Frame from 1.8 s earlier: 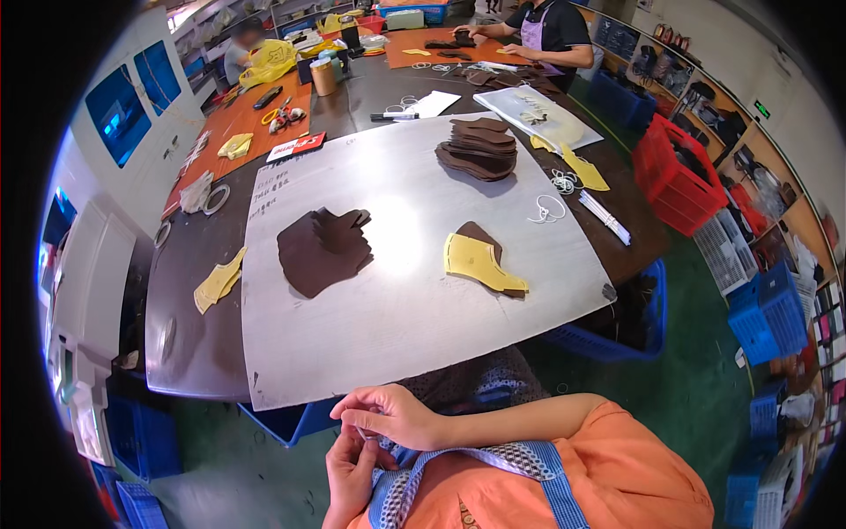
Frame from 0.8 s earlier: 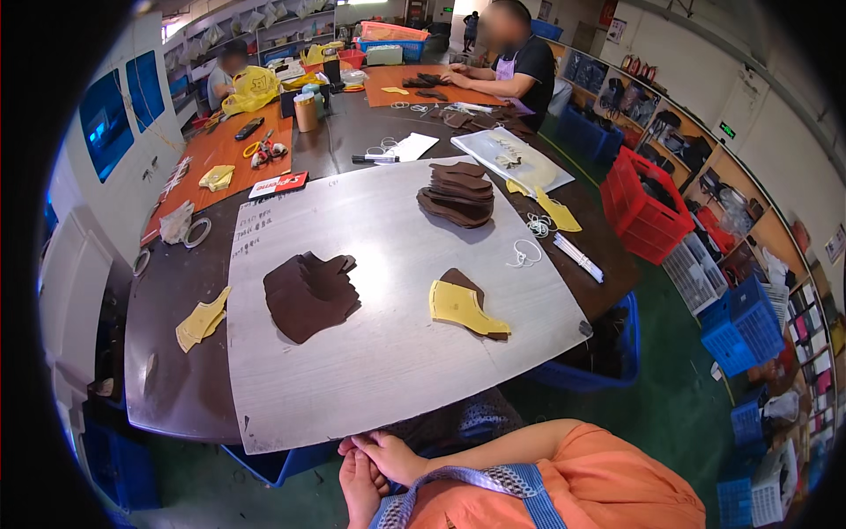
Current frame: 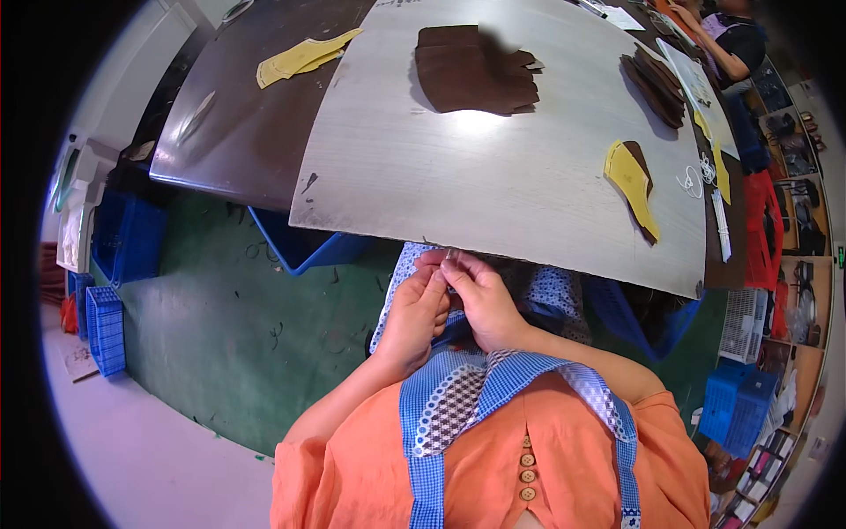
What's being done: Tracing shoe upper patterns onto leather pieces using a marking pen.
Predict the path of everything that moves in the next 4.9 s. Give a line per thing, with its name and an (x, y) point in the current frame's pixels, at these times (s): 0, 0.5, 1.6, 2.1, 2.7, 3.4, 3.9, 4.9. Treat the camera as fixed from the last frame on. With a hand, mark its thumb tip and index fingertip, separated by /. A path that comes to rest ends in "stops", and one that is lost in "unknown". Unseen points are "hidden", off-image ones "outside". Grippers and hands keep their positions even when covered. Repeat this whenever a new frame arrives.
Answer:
yellow slotted pattern template: (628, 181) (628, 181) (628, 181) (628, 185) (563, 188) (512, 177) stops
white marking pen: (448, 255) hidden hidden (651, 262) (655, 259) (602, 211) (625, 163) (534, 122)
brown leather piece: hidden hidden hidden (450, 91) (512, 160) hidden hidden hidden
left hand: (443, 268)/(453, 280) (451, 275)/(458, 289) (500, 289)/(499, 306) (603, 238)/(625, 197) (510, 259)/(530, 207) (535, 262)/(552, 218) (531, 258)/(549, 214) (535, 252)/(547, 213)
right hand: (445, 260)/(425, 261) (451, 263)/(431, 268) (522, 297)/(521, 253) (637, 232)/(659, 226) (617, 220)/(616, 217) (575, 210)/(586, 189) (598, 153)/(578, 164) (512, 138)/(508, 134)

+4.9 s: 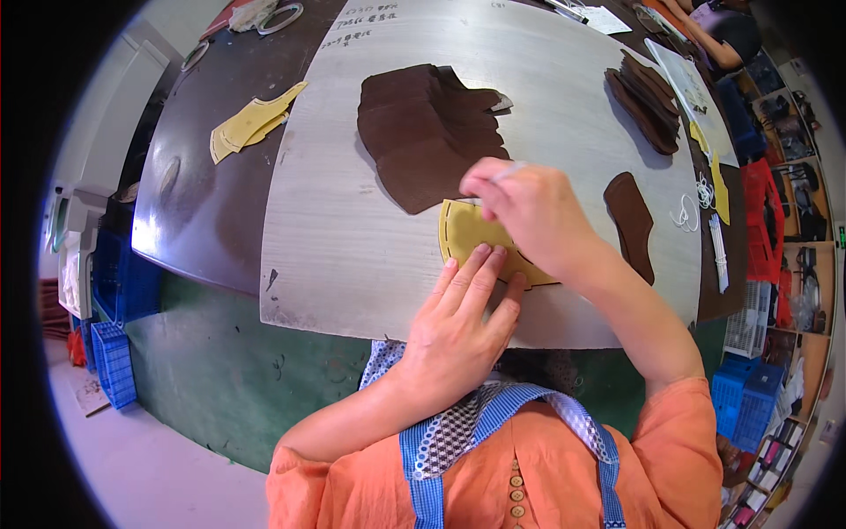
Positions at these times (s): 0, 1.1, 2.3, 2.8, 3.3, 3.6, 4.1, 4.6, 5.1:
yellow slotted pattern template: (478, 234) (501, 249) (489, 249) (538, 240) (519, 260) (497, 251) stops
white marking pen: (502, 175) (589, 305) (497, 180) (616, 284) (610, 309) (586, 296) (581, 237) (598, 258) (576, 274)
brown leather piece: hidden hidden hidden (424, 149) (467, 240) hidden hidden hidden hidden
left hand: (508, 320)/(520, 279) (512, 333)/(538, 303) (507, 334)/(533, 301) (487, 294)/(509, 243) (503, 335)/(528, 300) (512, 335)/(540, 303) (508, 337)/(535, 301) (509, 336)/(534, 298) (514, 332)/(538, 295)
right hand: (477, 197)/(473, 190) (556, 293)/(562, 287) (481, 208)/(474, 204) (582, 284)/(593, 277) (582, 294)/(582, 289) (557, 293)/(564, 278) (553, 232)/(548, 238) (560, 256)/(560, 263) (562, 268)/(570, 261)

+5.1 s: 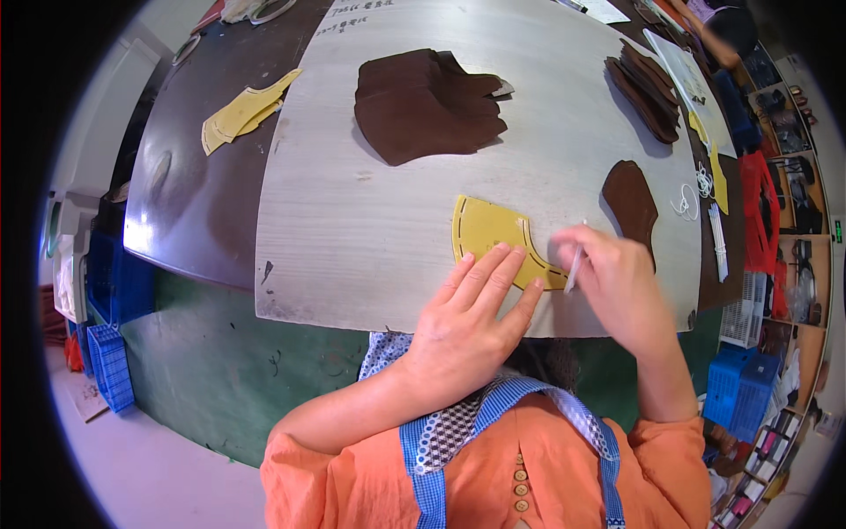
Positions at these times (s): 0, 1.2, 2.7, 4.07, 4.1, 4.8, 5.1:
yellow slotted pattern template: (494, 235) (489, 238) (491, 236) (615, 207) (621, 209) (492, 239) (494, 238)
white marking pen: (576, 261) (592, 266) (507, 165) (666, 272) (672, 274) (581, 288) (594, 222)
left hand: (515, 321)/(539, 282) (507, 325)/(533, 292) (508, 322)/(530, 292) (425, 246)/(435, 179) (418, 243)/(426, 174) (508, 321)/(534, 288) (506, 322)/(534, 288)
right hand: (562, 254)/(571, 247) (568, 254)/(577, 234) (477, 180)/(482, 181) (642, 260)/(645, 259) (659, 256)/(660, 257) (554, 278)/(562, 261) (567, 218)/(551, 221)

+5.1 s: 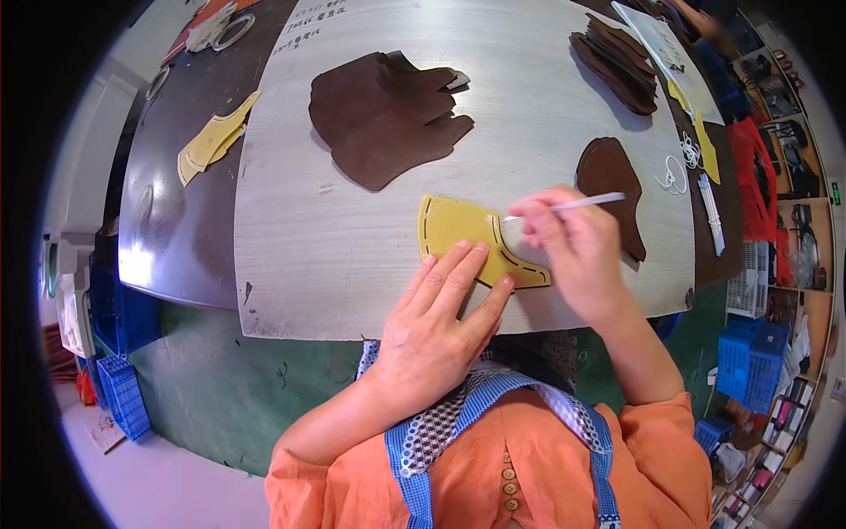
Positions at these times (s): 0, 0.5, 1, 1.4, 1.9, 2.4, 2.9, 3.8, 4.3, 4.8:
yellow slotted pattern template: (465, 234) (463, 234) (468, 233) (594, 184) (461, 243) (449, 240) (451, 239) (449, 238) (591, 180) (635, 26)
white marking pen: (568, 206) (580, 233) (553, 252) (662, 245) (568, 283) (583, 226) (594, 257) (641, 246) (658, 241) (701, 115)
fanned stack of brown leather pieces: (383, 112) (383, 112) (383, 112) (383, 112) (383, 112) (383, 112) (383, 112) (383, 112) (390, 92) (403, 132)
brown leather piece: (390, 153) (390, 153) (390, 153) (388, 145) (411, 239) hidden hidden hidden hidden hidden
left hand: (486, 319)/(511, 282) (483, 321)/(502, 283) (490, 320)/(509, 280) (408, 253)/(398, 185) (484, 323)/(507, 289) (479, 324)/(491, 288) (476, 325)/(494, 286) (472, 324)/(493, 284) (374, 74)/(366, 48) (376, 129)/(360, 66)
right hand: (538, 205)/(523, 210) (535, 238)/(536, 245) (538, 247)/(544, 236) (632, 233)/(635, 232) (533, 278)/(539, 271) (539, 221)/(530, 218) (549, 262)/(550, 270) (542, 282)/(540, 270) (634, 225)/(638, 226) (683, 76)/(671, 79)

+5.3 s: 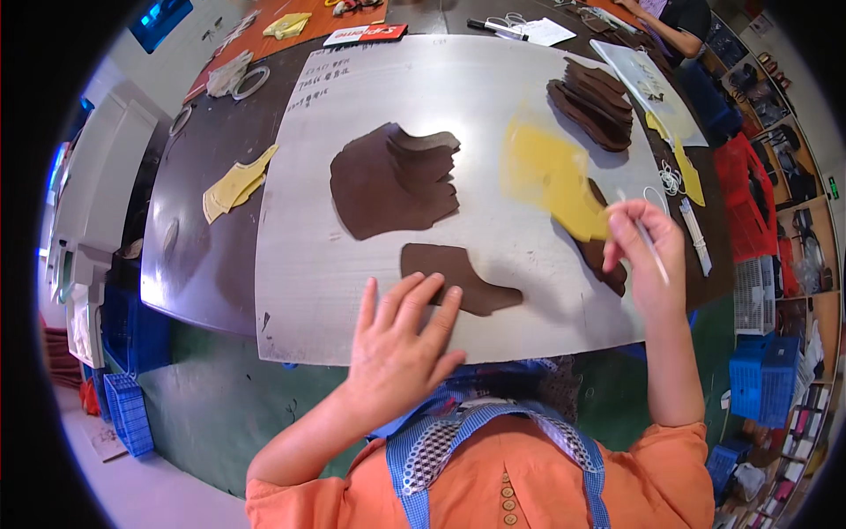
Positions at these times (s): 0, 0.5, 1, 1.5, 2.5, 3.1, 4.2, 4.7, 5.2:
yellow slotted pattern template: (553, 179) (453, 281) (449, 279) (448, 279) (456, 277) (476, 286) (454, 280) (456, 282) (580, 228)
white marking pen: (644, 238) (545, 306) (540, 252) (521, 259) (537, 296) (568, 319) (531, 271) (531, 275) (646, 270)
brown leather piece: hidden hidden hidden hidden (387, 204) (423, 275) hidden hidden hidden
brown leather piece: hidden hidden hidden hidden hidden hidden hidden (383, 194) (427, 252)
left hand: (450, 351)/(453, 290) (481, 356)/(495, 320) (479, 357)/(493, 320) (479, 357)/(489, 316) (482, 358)/(495, 314) (470, 360)/(480, 320) (482, 359)/(498, 327) (483, 359)/(497, 325) (411, 330)/(406, 259)
right hand: (614, 216)/(604, 216) (516, 304)/(523, 295) (500, 259)/(499, 265) (493, 259)/(486, 266) (515, 306)/(520, 290) (533, 314)/(536, 306) (483, 280)/(482, 283) (512, 301)/(519, 291) (627, 264)/(631, 263)

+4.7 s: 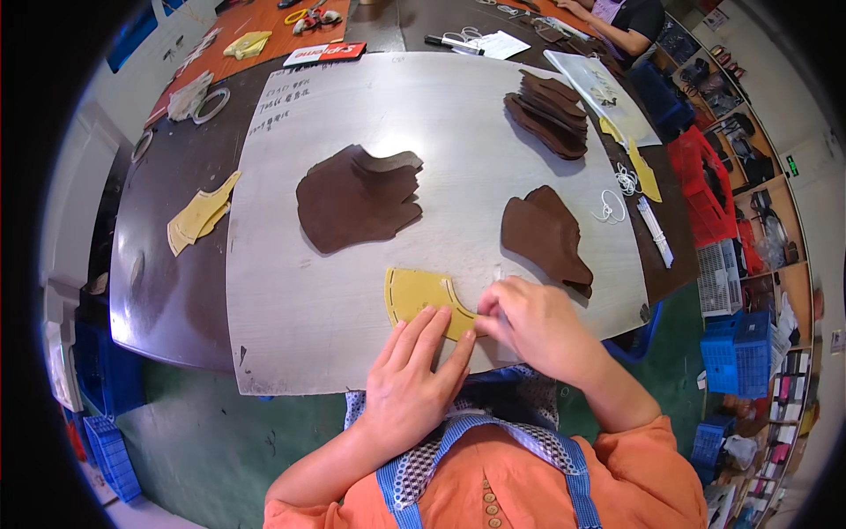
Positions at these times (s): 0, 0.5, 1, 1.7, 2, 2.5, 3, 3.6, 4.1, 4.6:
yellow slotted pattern template: (427, 299) (541, 235) (425, 304) (423, 305) (407, 293) (429, 300) (489, 283) (423, 302) stops
white marking pen: (498, 284) (608, 267) (515, 326) (536, 313) (434, 299) (510, 321) (575, 305) (529, 301) (535, 312) hidden
brown leather piece: (349, 218) (397, 271) hidden hidden hidden hidden (534, 234) stops
brown leather piece: hidden hidden (352, 220) (352, 220) (352, 220) (352, 220) (423, 306) hidden hidden hidden
left hand: (461, 370)/(471, 335) (387, 350)/(377, 281) (456, 374)/(471, 343) (453, 373)/(467, 345) (450, 379)/(464, 347) (451, 370)/(469, 341) (431, 393)/(438, 338) (455, 375)/(466, 341) stops
right hand: (483, 311)/(489, 301) (589, 264)/(593, 263) (489, 322)/(494, 312) (507, 316)/(509, 325) (407, 316)/(413, 316) (488, 328)/(494, 314) (549, 302)/(550, 298) (496, 297)/(498, 278) (504, 315)/(504, 320) (419, 262)/(421, 256)

